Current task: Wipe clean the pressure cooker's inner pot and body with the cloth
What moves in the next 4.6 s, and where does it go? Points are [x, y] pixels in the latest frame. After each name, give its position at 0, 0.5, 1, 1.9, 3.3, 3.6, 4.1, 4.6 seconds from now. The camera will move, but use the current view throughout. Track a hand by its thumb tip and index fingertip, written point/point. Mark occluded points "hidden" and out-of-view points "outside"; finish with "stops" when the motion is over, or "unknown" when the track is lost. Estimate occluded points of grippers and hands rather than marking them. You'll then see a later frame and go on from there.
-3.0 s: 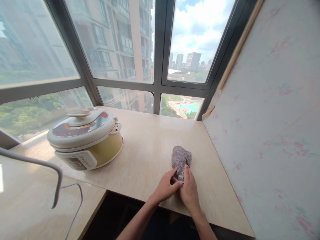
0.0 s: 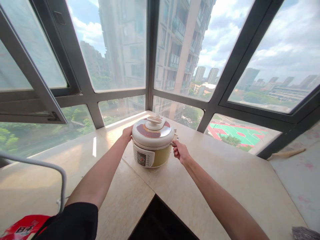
cream and gold pressure cooker body: [153, 151] [168, 164] [222, 203] [237, 214] [241, 217] [240, 216] [239, 214] [238, 214]
white and maroon cooker lid: [154, 130] [170, 139] [232, 169] [246, 179] [245, 179] [245, 179] [244, 178] [251, 178]
right hand: [173, 141]/[173, 145] [195, 152]/[198, 159] [278, 190]/[282, 202] [299, 186]/[288, 181] [303, 192]/[292, 188] [302, 193]/[291, 188] [309, 188]/[301, 186] [260, 159]/[253, 152]

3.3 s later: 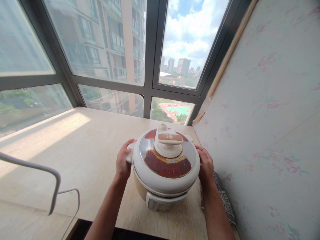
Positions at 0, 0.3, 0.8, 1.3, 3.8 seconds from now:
cream and gold pressure cooker body: [165, 191] [164, 191] [162, 191] [162, 191] [147, 193]
white and maroon cooker lid: [166, 155] [166, 155] [166, 154] [165, 154] [151, 154]
left hand: [130, 149]/[133, 141] [130, 149]/[133, 141] [130, 149]/[133, 141] [130, 149]/[133, 141] [120, 147]/[120, 151]
right hand: [196, 149]/[193, 147] [196, 149]/[193, 147] [197, 145]/[196, 144] [163, 136]/[162, 130] [139, 139]/[147, 136]

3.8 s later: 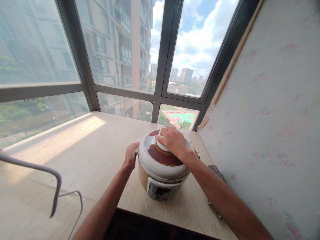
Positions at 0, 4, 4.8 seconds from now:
cream and gold pressure cooker body: [162, 182] [164, 173] [166, 164]
white and maroon cooker lid: [165, 151] hidden [191, 141]
left hand: [140, 143]/[139, 147] [138, 146]/[141, 141] [137, 144]/[141, 139]

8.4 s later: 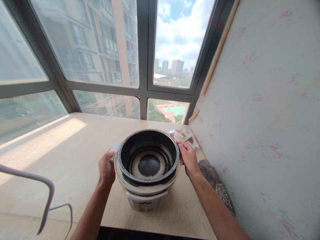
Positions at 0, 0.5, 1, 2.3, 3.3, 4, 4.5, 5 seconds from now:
cream and gold pressure cooker body: [148, 179] [132, 183] [129, 180] [124, 167] stops
black inner pot: [149, 156] [134, 159] [130, 155] [126, 153] [240, 211] [197, 207] [192, 196] [183, 190]
right hand: [179, 144]/[175, 143] [168, 147]/[164, 145] [164, 145]/[158, 143] [165, 147]/[156, 134] [283, 216]/[274, 181] [222, 211]/[220, 187] [214, 199]/[215, 181] [205, 194]/[207, 176]

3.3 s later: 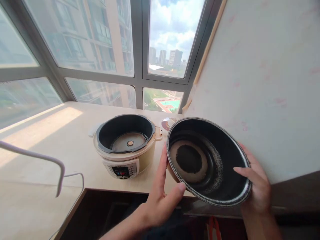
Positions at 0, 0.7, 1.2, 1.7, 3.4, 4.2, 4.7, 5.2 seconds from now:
gray-purple cloth: [189, 147] [189, 147] [189, 147] [189, 147] [195, 149] [173, 151] [163, 156] [160, 150]
black inner pot: [206, 161] [181, 171] [178, 164] [171, 160] stops
left hand: [180, 186]/[165, 150] [162, 190]/[152, 166] [160, 178]/[152, 157] [153, 170]/[146, 153] [152, 163]/[150, 151] [152, 164]/[150, 151] [150, 160]/[149, 152] [151, 162]/[148, 152]
right hand: [235, 162]/[236, 144] [200, 172]/[202, 159] [195, 165]/[198, 155] [188, 162]/[193, 152] [193, 156]/[197, 148] [167, 149]/[167, 143] [163, 167]/[153, 157] [157, 154]/[154, 140]

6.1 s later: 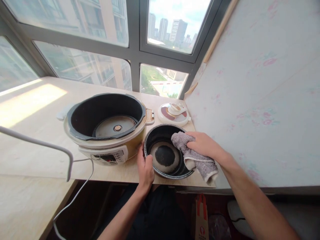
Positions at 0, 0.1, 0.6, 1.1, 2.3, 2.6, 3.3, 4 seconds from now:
gray-purple cloth: [194, 157] [196, 165] [169, 178] [174, 181] [165, 163] [168, 166] [158, 148] [168, 164]
right hand: [189, 144]/[180, 140] [187, 151]/[177, 147] [160, 161]/[153, 146] [170, 170]/[156, 148] [159, 163]/[150, 153] [170, 168]/[159, 161] [159, 154]/[155, 143] [173, 161]/[161, 161]

